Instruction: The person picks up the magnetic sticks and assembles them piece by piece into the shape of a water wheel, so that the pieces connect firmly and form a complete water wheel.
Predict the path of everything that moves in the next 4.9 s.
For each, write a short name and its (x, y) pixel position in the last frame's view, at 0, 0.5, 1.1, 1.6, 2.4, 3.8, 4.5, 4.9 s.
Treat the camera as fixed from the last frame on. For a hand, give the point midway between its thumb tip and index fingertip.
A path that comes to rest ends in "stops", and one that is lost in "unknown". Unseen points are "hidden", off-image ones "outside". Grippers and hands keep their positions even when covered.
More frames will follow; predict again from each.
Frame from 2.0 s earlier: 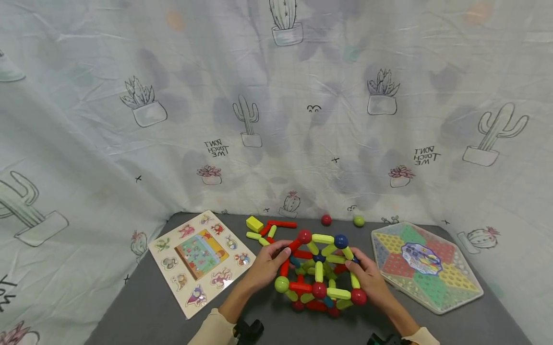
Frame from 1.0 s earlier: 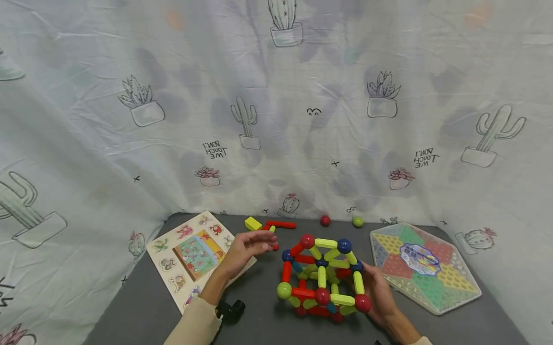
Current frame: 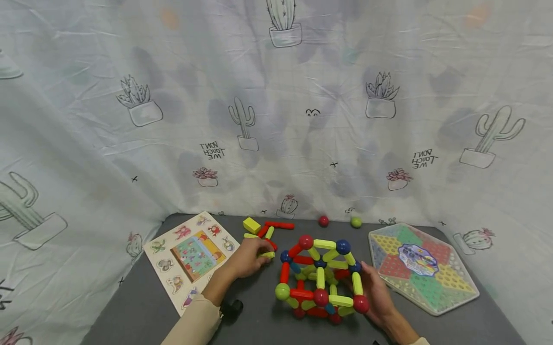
lime green magnetic stick: (269, 255) (319, 271) (338, 290) stops
red magnetic stick: (272, 244) (272, 244) (272, 244) (272, 244) (272, 244) (282, 252) (308, 284) (304, 285)
left hand: (270, 258) (319, 274) (343, 295) (310, 280) (263, 246) (284, 257) (311, 288) (279, 246)

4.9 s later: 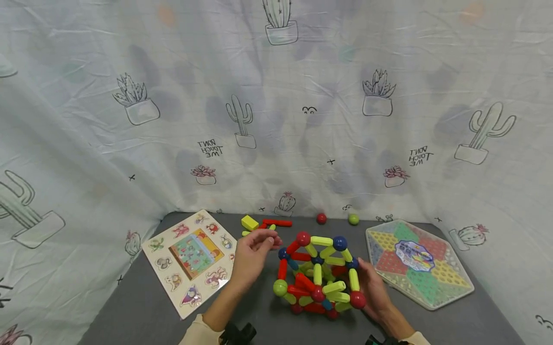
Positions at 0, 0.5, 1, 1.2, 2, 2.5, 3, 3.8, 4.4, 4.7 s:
lime green magnetic ball: (353, 219) (353, 219) (353, 219) (353, 219) (350, 226) (351, 219) (294, 260) (285, 271) stops
left hand: (277, 243) (290, 276) (292, 275) (290, 275) (288, 273) (289, 271) (286, 274) (284, 273) (281, 276) (280, 276)
right hand: (349, 258) (347, 259) (362, 223) (360, 213) (346, 223) (353, 217) (292, 257) (299, 260) (368, 228) (355, 223)

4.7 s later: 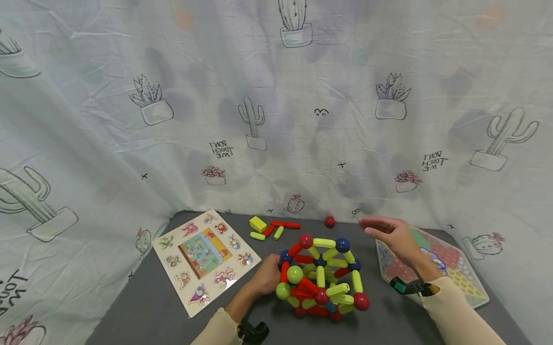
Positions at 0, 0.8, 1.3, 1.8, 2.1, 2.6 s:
red magnetic ball: (330, 221) (330, 221) (330, 222) (363, 228) (371, 256) (353, 281)
right hand: (365, 227) (334, 219) (330, 222) (364, 230) (372, 255) (356, 278)

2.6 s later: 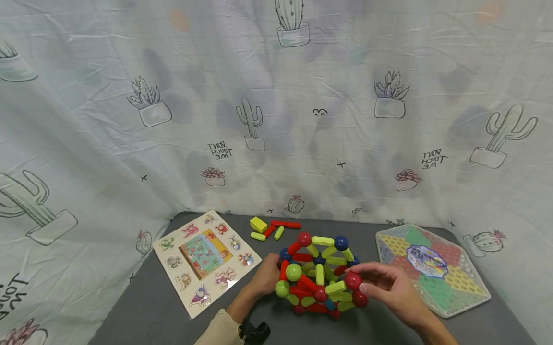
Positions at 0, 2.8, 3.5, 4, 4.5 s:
lime green magnetic ball: (293, 272) (293, 272) (293, 272) (306, 270) (304, 276)
lime green magnetic stick: (257, 236) (279, 265) (284, 273) (293, 279) (293, 282)
left hand: (291, 274) (276, 262) (287, 278) (296, 285) (297, 288)
right hand: (356, 278) (345, 269) (308, 286) (313, 291) (328, 269)

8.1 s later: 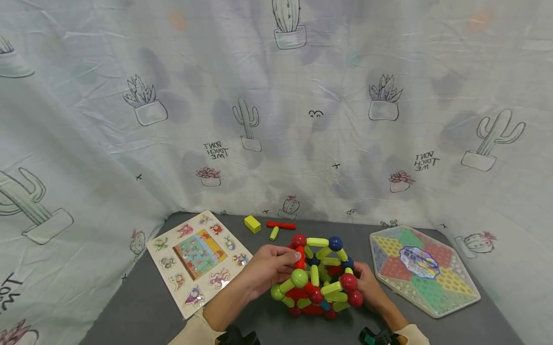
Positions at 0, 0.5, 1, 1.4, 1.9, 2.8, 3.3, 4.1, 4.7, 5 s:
magnetic water wheel structure: hidden hidden (313, 279) (295, 284) stops
red magnetic stick: (300, 258) (277, 264) stops
red magnetic stick: (289, 226) (289, 226) (289, 226) (289, 226) (289, 226) (303, 238) (340, 263) (338, 256) (347, 266) (351, 269)
red magnetic stick: (274, 224) (274, 224) (274, 224) (274, 224) (274, 224) (289, 234) (330, 258) (320, 253) (325, 254) (325, 254)
left hand: (299, 257) (282, 246) (281, 276) (269, 281) (264, 282) (264, 281) unknown

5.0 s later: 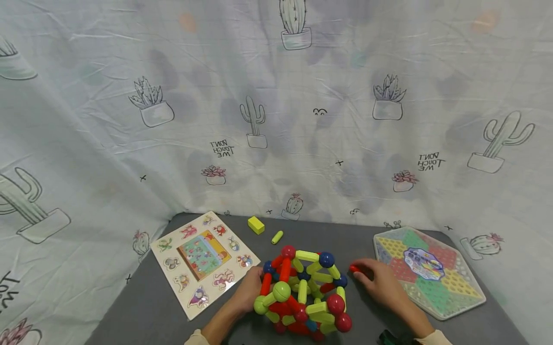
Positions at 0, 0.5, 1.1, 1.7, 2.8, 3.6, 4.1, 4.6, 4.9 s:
magnetic water wheel structure: (303, 291) (303, 291) (303, 276) (303, 273) (301, 289) stops
red magnetic ball: (335, 304) (335, 304) (336, 300) (325, 297) stops
red magnetic stick: (355, 269) (362, 275) (346, 290) (337, 306) stops
red magnetic stick: (322, 254) (322, 254) (322, 254) (322, 254) (322, 254) (332, 254) (351, 246) (342, 267) (331, 274)
left hand: (277, 288) (260, 256) (337, 309) (329, 302) (262, 256) (274, 288) stops
right hand: (350, 272) (359, 274) (348, 290) (334, 306) (344, 259) (319, 257) (346, 246) (342, 261) (330, 267)

